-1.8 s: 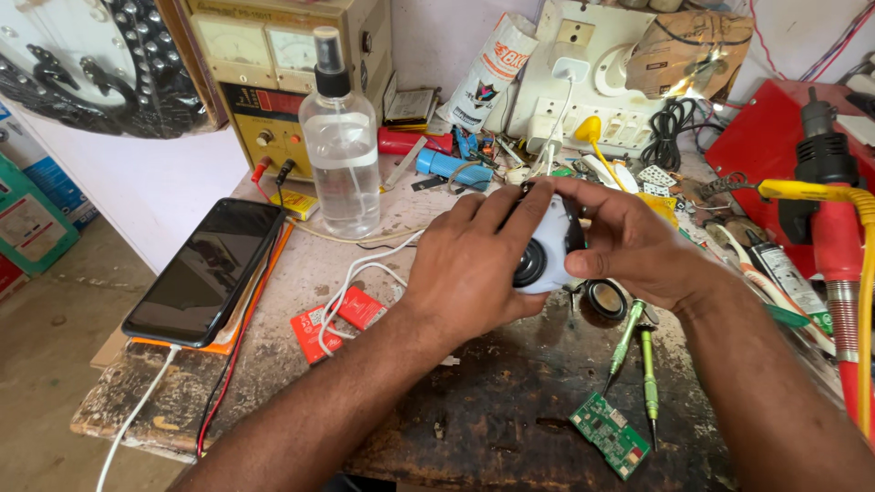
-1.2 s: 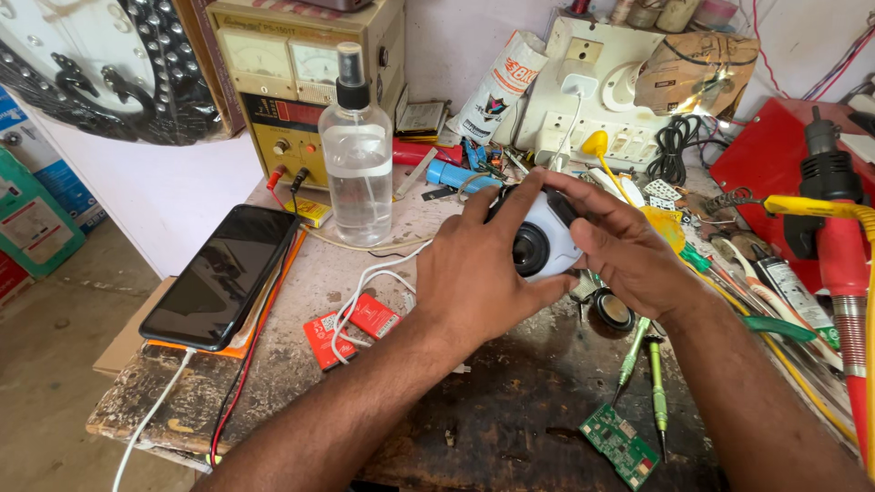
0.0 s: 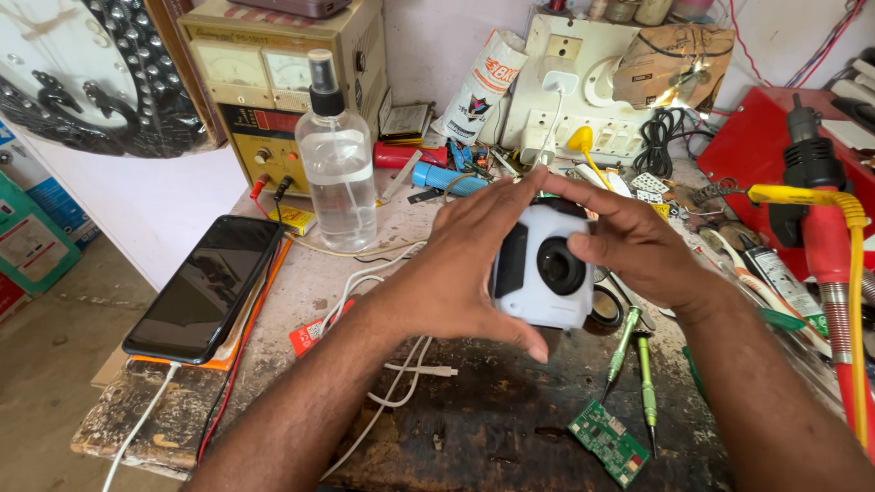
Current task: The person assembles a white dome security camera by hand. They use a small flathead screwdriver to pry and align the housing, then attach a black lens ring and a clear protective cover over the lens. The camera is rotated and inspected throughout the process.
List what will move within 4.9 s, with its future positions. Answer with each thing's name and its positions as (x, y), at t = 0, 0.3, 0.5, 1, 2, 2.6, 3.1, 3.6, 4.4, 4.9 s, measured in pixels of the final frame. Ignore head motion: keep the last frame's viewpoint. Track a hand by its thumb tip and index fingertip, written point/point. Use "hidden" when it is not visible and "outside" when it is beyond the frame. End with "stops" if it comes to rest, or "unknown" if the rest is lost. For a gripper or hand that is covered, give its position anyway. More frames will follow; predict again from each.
white and black camera housing: (544, 265) (541, 264) (536, 252) (522, 272) (500, 228) (513, 239) (510, 236) (506, 236) stops
round silver disc with black rim: (603, 310) (603, 310) (603, 310) (603, 310) (603, 310) (610, 295) (605, 294) (613, 292) (513, 248) (508, 242)
left hand: (544, 363)/(540, 162) (544, 345)/(546, 180) (541, 329)/(519, 161) (516, 343)/(521, 210) (491, 191)/(484, 213) (499, 208)/(490, 209) (495, 204)/(487, 203) (493, 197)/(487, 196) (491, 203)/(465, 198) (483, 200)/(477, 191)
right hand: (576, 243)/(546, 186) (568, 232)/(550, 195) (580, 270)/(543, 177) (538, 335)/(507, 214) (591, 286)/(608, 242) (606, 310)/(623, 263) (602, 316)/(606, 255) (602, 305)/(595, 264) (536, 241)/(538, 227) (525, 234)/(547, 199)

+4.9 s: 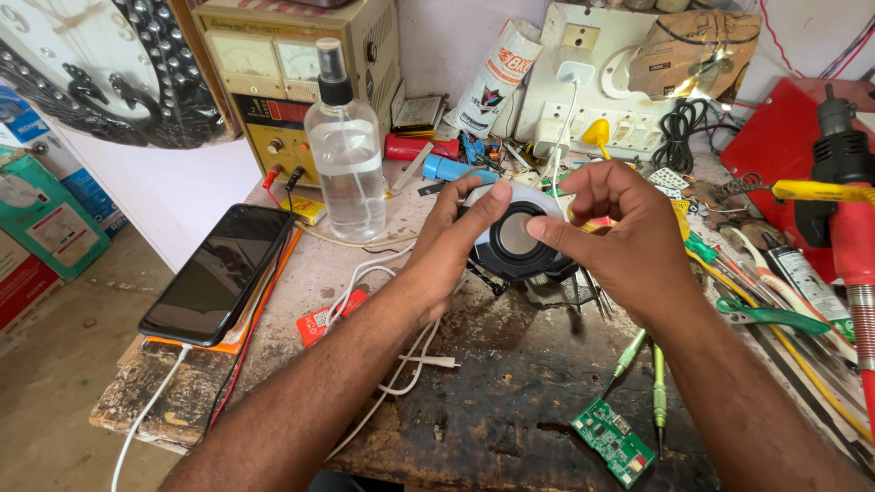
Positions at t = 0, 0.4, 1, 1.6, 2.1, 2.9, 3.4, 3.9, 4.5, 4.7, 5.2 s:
white and black camera housing: (517, 232) (526, 220) (509, 188) (507, 195) (503, 183) (492, 183) (497, 206) (533, 207) (533, 218) (531, 224) (536, 205)
round silver disc with black rim: (520, 234) (537, 215) (514, 180) (522, 190) (532, 189) (513, 185) (496, 241) hidden hidden hidden hidden
black lens ring cap: hidden hidden (548, 249) (610, 149) (538, 186) (511, 183) (499, 241) (560, 268) (538, 280) (545, 286) (544, 256)
left hand: (496, 190)/(490, 182) (523, 228)/(491, 180) (481, 168)/(489, 166) (502, 186)/(469, 166) (507, 208)/(461, 144) (490, 189)/(452, 142) (504, 209)/(473, 147) (559, 285)/(487, 134) (472, 219)/(499, 142) (484, 225)/(486, 153) (478, 178)/(495, 120)
right hand: (538, 226)/(562, 191) (565, 193)/(552, 180) (531, 278)/(553, 216) (585, 189)/(612, 136) (512, 240)/(556, 152) (531, 221)/(532, 161) (520, 272)/(528, 159) (656, 175)/(569, 125) (666, 201)/(575, 139) (668, 184)/(576, 164) (657, 155)/(559, 137)

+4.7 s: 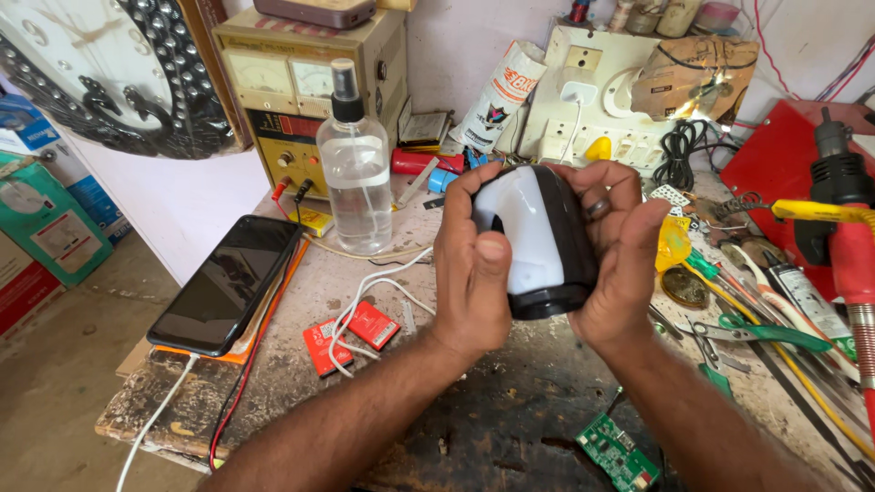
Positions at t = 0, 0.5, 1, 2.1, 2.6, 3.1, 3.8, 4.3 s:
white and black camera housing: (535, 239) (540, 219) (586, 254) (540, 211) (541, 202) (537, 204) (522, 204) (511, 221)
black lens ring cap: (550, 301) (551, 269) (661, 279) (604, 199) (610, 192) (602, 192) (585, 196) (567, 218)
left hand: (490, 241)/(490, 168) (483, 194)/(499, 137) (601, 347)/(540, 151) (555, 276)/(522, 150) (502, 221)/(494, 158) (497, 221)/(491, 163) (470, 183)/(487, 151) (496, 199)/(488, 168)
right hand: (668, 202)/(578, 181) (657, 173)/(561, 154) (689, 167)/(550, 177) (599, 224)/(592, 166) (600, 213)/(596, 161) (596, 214)/(590, 163) (577, 215)/(577, 164) (557, 222)/(548, 191)

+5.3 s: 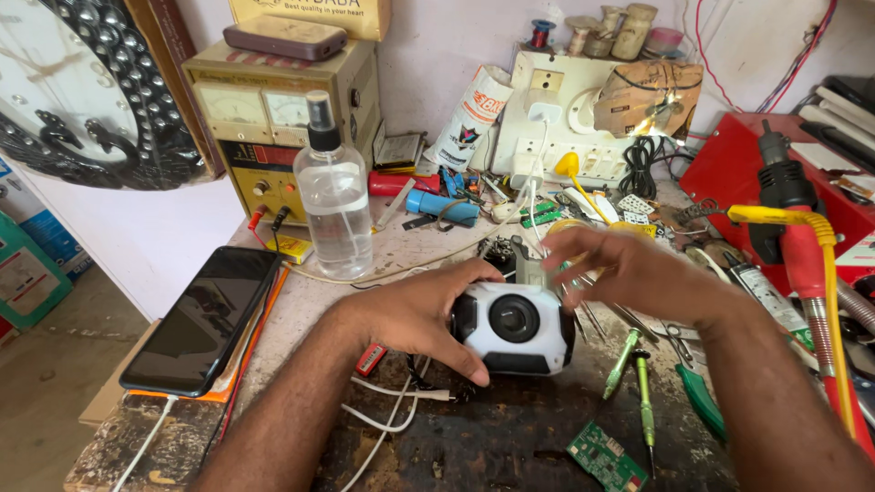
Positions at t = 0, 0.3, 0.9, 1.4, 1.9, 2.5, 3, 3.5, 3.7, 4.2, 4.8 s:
white and black camera housing: (513, 328) (507, 315) stops
black lens ring cap: (567, 332) (560, 315) (557, 312) (557, 312) (557, 312) (557, 312) (557, 312) (557, 312) (557, 312) (557, 312) (554, 329)
small translucent white tube: hidden hidden hidden hidden hidden hidden (500, 229) (501, 229) (480, 220) (491, 231) (491, 250)
left hand: (479, 383)/(503, 283) (476, 369)/(493, 265) (399, 181)/(396, 161) (413, 185)/(435, 181) (398, 175)/(425, 180) (423, 192)/(404, 155) (490, 241)/(496, 237) (483, 239)/(494, 235) (470, 229)/(483, 215) (485, 250)/(491, 237) (469, 322)/(466, 279)
right hand: (562, 296)/(540, 256) (589, 227)/(581, 211) (624, 125)/(631, 110) (551, 57)/(567, 30) (542, 68)/(563, 36) (479, 125)/(474, 118) (516, 233)/(508, 217) (528, 233)/(523, 220) (563, 274)/(557, 264) (505, 256)/(501, 226) (501, 263)/(489, 244)

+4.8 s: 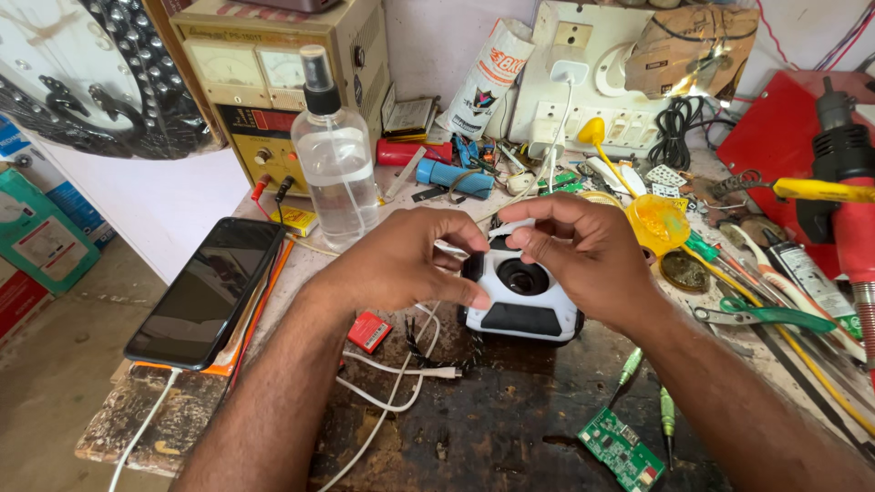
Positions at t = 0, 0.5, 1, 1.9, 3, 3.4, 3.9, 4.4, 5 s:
white and black camera housing: (522, 294) (519, 294) (518, 298) (521, 299) (537, 276) (537, 275) (549, 286) (548, 280) (532, 282)
black lens ring cap: (578, 314) (574, 325) (574, 328) (579, 328) (569, 312) (570, 297) (575, 314) (575, 314) (553, 323)
small translucent white tube: (511, 227) (500, 239) (493, 247) (494, 246) (563, 209) hidden hidden hidden (626, 293)
left hand: (484, 306)/(482, 258) (477, 296)/(477, 256) (477, 301)/(475, 259) (480, 299)/(479, 259) (567, 361)/(487, 205) (555, 330)/(500, 216) (558, 350)/(516, 220) (552, 350)/(522, 217) (515, 355)/(522, 214)
right hand: (522, 241)/(509, 219) (510, 249)/(501, 230) (501, 252)/(494, 242) (507, 247)/(497, 239) (577, 184)/(574, 182) (580, 191)/(575, 182) (634, 142)/(638, 132) (587, 127)/(586, 117) (626, 306)/(629, 296)

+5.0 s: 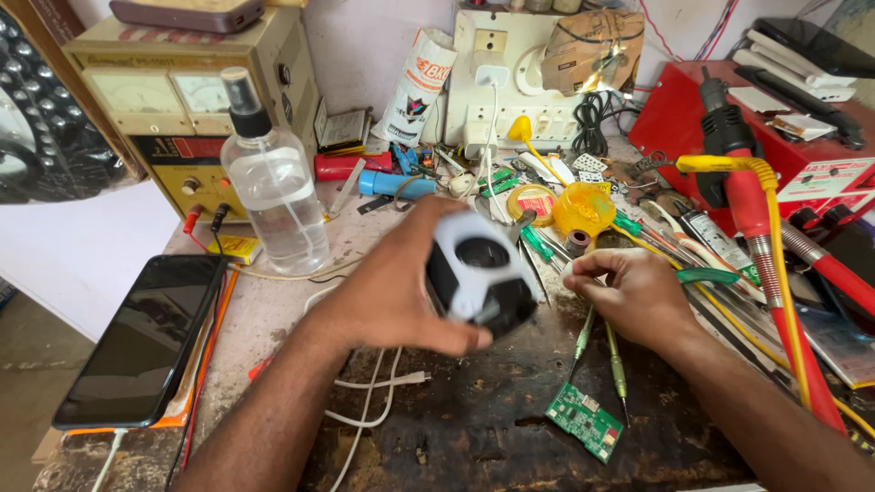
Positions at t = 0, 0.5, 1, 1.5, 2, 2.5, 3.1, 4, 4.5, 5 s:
white and black camera housing: (481, 273) (492, 303) (490, 304) (483, 310) stops
black lens ring cap: (506, 309) (504, 338) (502, 341) (500, 346) (498, 346) stops
small translucent white tube: (567, 272) (555, 262) (548, 283) (546, 283) (523, 212) (510, 236) (484, 223) (502, 231) (508, 233) (447, 188)
left hand: (476, 344)/(464, 211) (472, 367)/(479, 241) (467, 370)/(475, 243) (465, 376)/(473, 245) (464, 385)/(472, 239) (458, 235)/(465, 197) (477, 234)/(478, 225) (494, 251)/(489, 232) (494, 251)/(487, 237) (433, 199)/(434, 186)
right hand: (569, 284)/(571, 274) (559, 278)/(558, 257) (552, 292)/(544, 278) (542, 292)/(544, 275) (521, 226)/(521, 206) (523, 242)/(509, 233) (540, 242)/(526, 225) (558, 215)/(549, 194) (536, 243)/(539, 222) (528, 226)/(534, 174)

